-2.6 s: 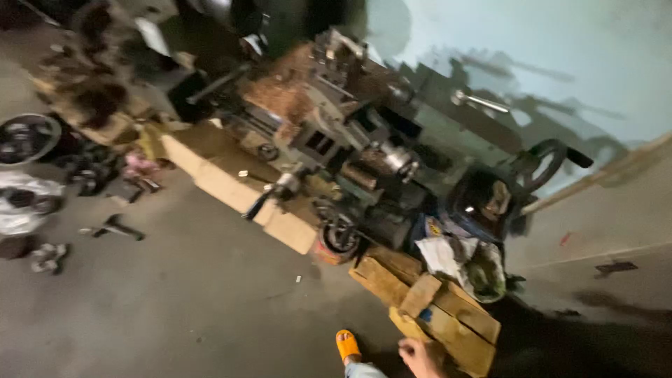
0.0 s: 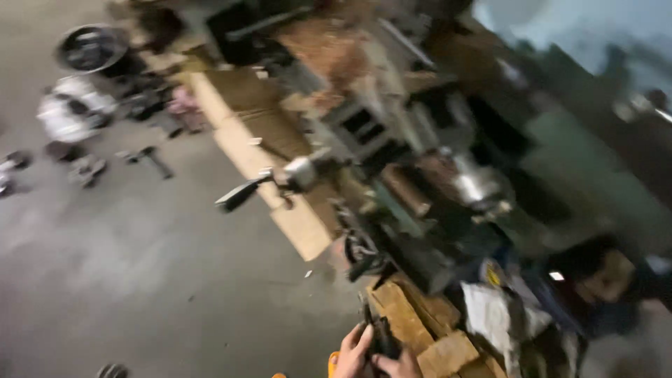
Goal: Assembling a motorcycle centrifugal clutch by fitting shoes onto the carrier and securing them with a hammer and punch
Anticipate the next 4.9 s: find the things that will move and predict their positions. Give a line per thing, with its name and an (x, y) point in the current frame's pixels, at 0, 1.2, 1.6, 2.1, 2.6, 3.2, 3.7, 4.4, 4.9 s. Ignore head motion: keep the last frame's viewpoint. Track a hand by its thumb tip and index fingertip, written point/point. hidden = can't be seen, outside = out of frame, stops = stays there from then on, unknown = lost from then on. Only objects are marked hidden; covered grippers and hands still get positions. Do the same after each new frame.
dark clutch shoe assembly: hidden (37, 127) (37, 127) (37, 127) (37, 127) (37, 127) (78, 122) (49, 106) (129, 184)
black-handled punch tool: (386, 340) outside (36, 227) outside (47, 153) (52, 143) stops
metal pliers: (368, 317) (134, 274) (133, 248) (93, 190) (84, 171) (72, 149) stops
bunch of curved silver clutch shoes: (87, 170) (87, 170) (87, 170) (87, 170) (87, 170) (53, 178) (28, 179) stops
left hand: (363, 325)/(371, 317) (154, 277)/(164, 269) (155, 254)/(162, 247) (102, 200)/(113, 197) (109, 224)/(105, 221) (118, 219)/(116, 218) unknown
right hand: (377, 358)/(375, 344) (136, 279)/(142, 255) (150, 256)/(147, 239) (115, 192)/(111, 187) (132, 167)/(124, 154) (127, 179)/(126, 177) (119, 126)/(120, 123) (92, 143)/(91, 141) (141, 186)/(142, 185)

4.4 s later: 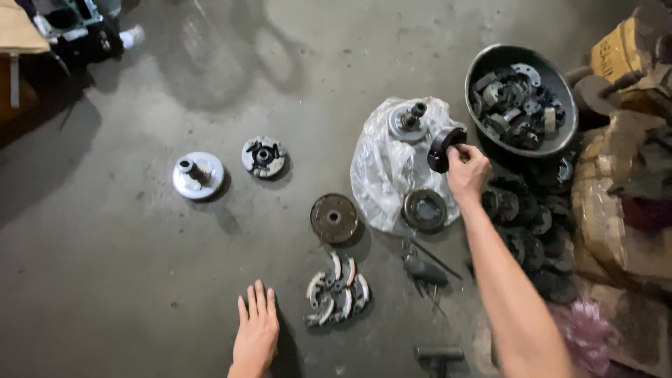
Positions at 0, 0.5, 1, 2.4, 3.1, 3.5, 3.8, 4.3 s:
dark clutch shoe assembly: (445, 149) (365, 311) (283, 311) (307, 310) (324, 315) (326, 316) (329, 319) (331, 322)
black-handled punch tool: (424, 270) (424, 270) (424, 270) (348, 323) (307, 340) (309, 338) hidden hidden
left hand: (270, 339)/(267, 301) (246, 318)/(243, 285) (229, 322)/(225, 294) (300, 338)/(299, 285) (323, 344)/(308, 294) (326, 344)/(310, 296) (327, 327)/(313, 306) (321, 308)/(321, 305)
right hand: (392, 211)/(394, 207) (367, 310)/(369, 308) (320, 282)/(324, 283) (367, 325)/(357, 295) (336, 317)/(328, 301) (335, 316)/(328, 302) (336, 320)/(329, 309) (336, 314)/(335, 311)

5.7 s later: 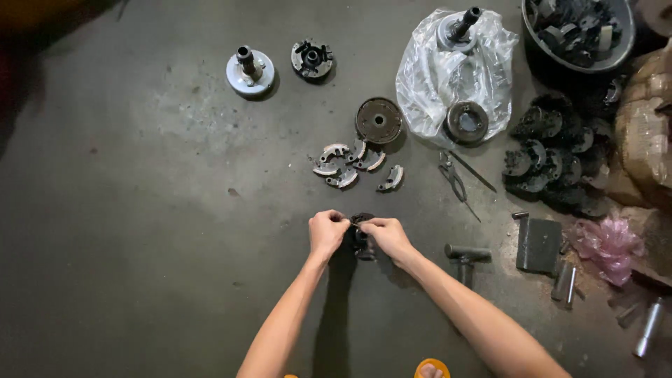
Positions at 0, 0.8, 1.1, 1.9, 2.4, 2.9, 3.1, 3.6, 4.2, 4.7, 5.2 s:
dark clutch shoe assembly: (360, 236) (361, 240) (360, 227) (367, 219) (368, 216) (367, 216) (359, 216) (359, 221) (360, 226) (357, 221) (363, 215)
black-handled punch tool: hidden (395, 238) (385, 252) (380, 248) hidden hidden hidden (395, 221) (393, 225) (397, 238) (377, 246)
left hand: (344, 220)/(345, 218) (347, 252)/(366, 216) (356, 253)/(352, 204) (358, 245)/(362, 203) (360, 240)/(363, 204) (359, 238)/(362, 207) (360, 239)/(361, 233) (349, 229)/(349, 231) (351, 250)/(360, 202) (348, 246)/(355, 194) (357, 243)/(351, 199)
right hand: (364, 226)/(361, 224) (391, 243)/(389, 226) (386, 253)/(380, 245) (384, 251)/(376, 240) (386, 247)/(378, 239) (376, 239)/(374, 236) (390, 227)/(387, 223) (397, 227)/(395, 227) (394, 230)/(392, 227) (392, 238)/(391, 228) (378, 247)/(372, 236)

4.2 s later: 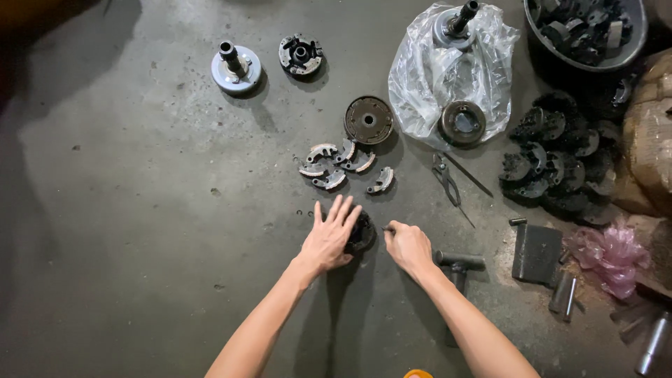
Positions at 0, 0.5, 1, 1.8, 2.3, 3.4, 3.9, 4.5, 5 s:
dark clutch shoe assembly: (356, 231) (353, 226) (359, 220) (345, 233) (351, 233) (356, 236) (354, 237) (351, 240) (353, 248)
steel hammer: (458, 281) (458, 281) (458, 281) (458, 281) (458, 281) (458, 281) (438, 277) (413, 265) (424, 277)
black-handled punch tool: (390, 230) (391, 238) (371, 235) (416, 210) hidden (437, 214) stops
left hand: (347, 256)/(355, 207) (344, 251)/(350, 199) (353, 248)/(346, 204) (350, 250)/(334, 220) (359, 225)/(358, 215) (347, 218)/(345, 214) (358, 228)/(351, 225) (347, 221)/(345, 223) (321, 224)/(314, 213)
right hand: (390, 234)/(388, 232) (388, 243)/(387, 233) (373, 252)/(367, 242) (381, 238)/(375, 231) (377, 236)/(371, 229) (469, 276)/(486, 275) (426, 265)/(425, 264) (407, 250)/(400, 253) (416, 258)/(413, 263)

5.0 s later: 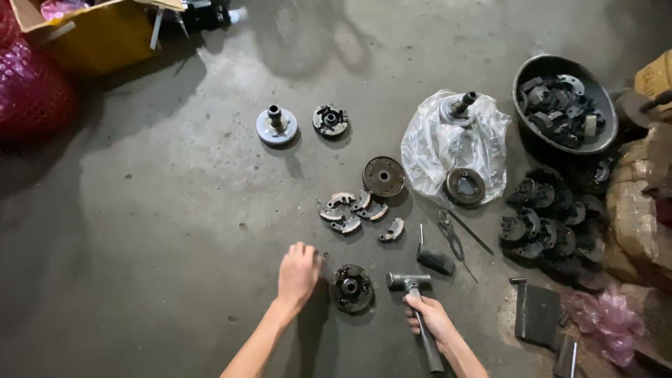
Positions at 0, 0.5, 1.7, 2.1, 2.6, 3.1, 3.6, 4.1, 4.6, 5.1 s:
dark clutch shoe assembly: (351, 288) (355, 278) (351, 278) (347, 274) (345, 265) (344, 270) (345, 270) (338, 278) stops
steel hammer: (419, 312) (383, 288) (371, 286) (365, 290) (369, 287) (377, 287) (373, 284) (430, 302) (432, 309) (432, 309)
left hand: (320, 264)/(314, 253) (358, 303)/(348, 253) (352, 299)/(343, 251) (349, 298)/(338, 249) (352, 288)/(339, 241) (343, 296)/(334, 244) (354, 292)/(333, 241) (327, 265)/(322, 253) (321, 275)/(315, 271) (323, 276)/(317, 279)
right hand: (410, 298)/(407, 303) (386, 310)/(386, 279) (371, 302)/(366, 272) (368, 306)/(362, 276) (371, 305)/(367, 273) (374, 308)/(375, 278) (372, 304)/(368, 272) (422, 311)/(429, 296) (345, 284)/(353, 274) (346, 279)/(353, 268)

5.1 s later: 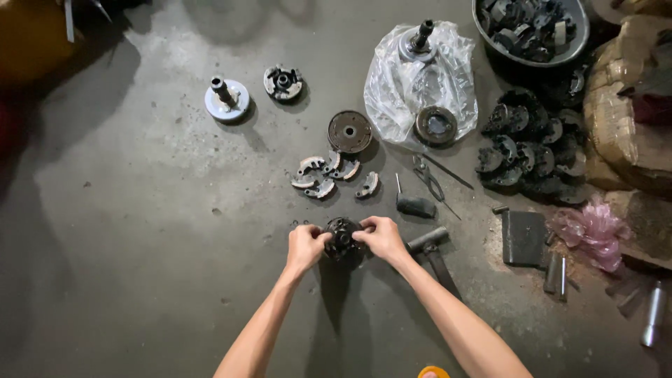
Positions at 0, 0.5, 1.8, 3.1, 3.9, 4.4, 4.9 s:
dark clutch shoe assembly: (342, 238) (342, 229) (349, 245) (345, 217) (346, 217) (351, 222) (350, 228)
round black carrier plate: hidden hidden (323, 241) (278, 243) stops
left hand: (330, 238)/(324, 240) (328, 231)/(324, 225) (320, 268)/(328, 221) (339, 221)/(332, 222) (336, 227)/(331, 225) (336, 229)/(333, 218) (338, 230)/(338, 226)
right hand: (354, 238)/(362, 227) (339, 242)/(345, 222) (348, 236)/(350, 229) (360, 231)/(366, 215) (348, 231)/(358, 221) (345, 241)/(354, 226) (355, 228)/(359, 215)

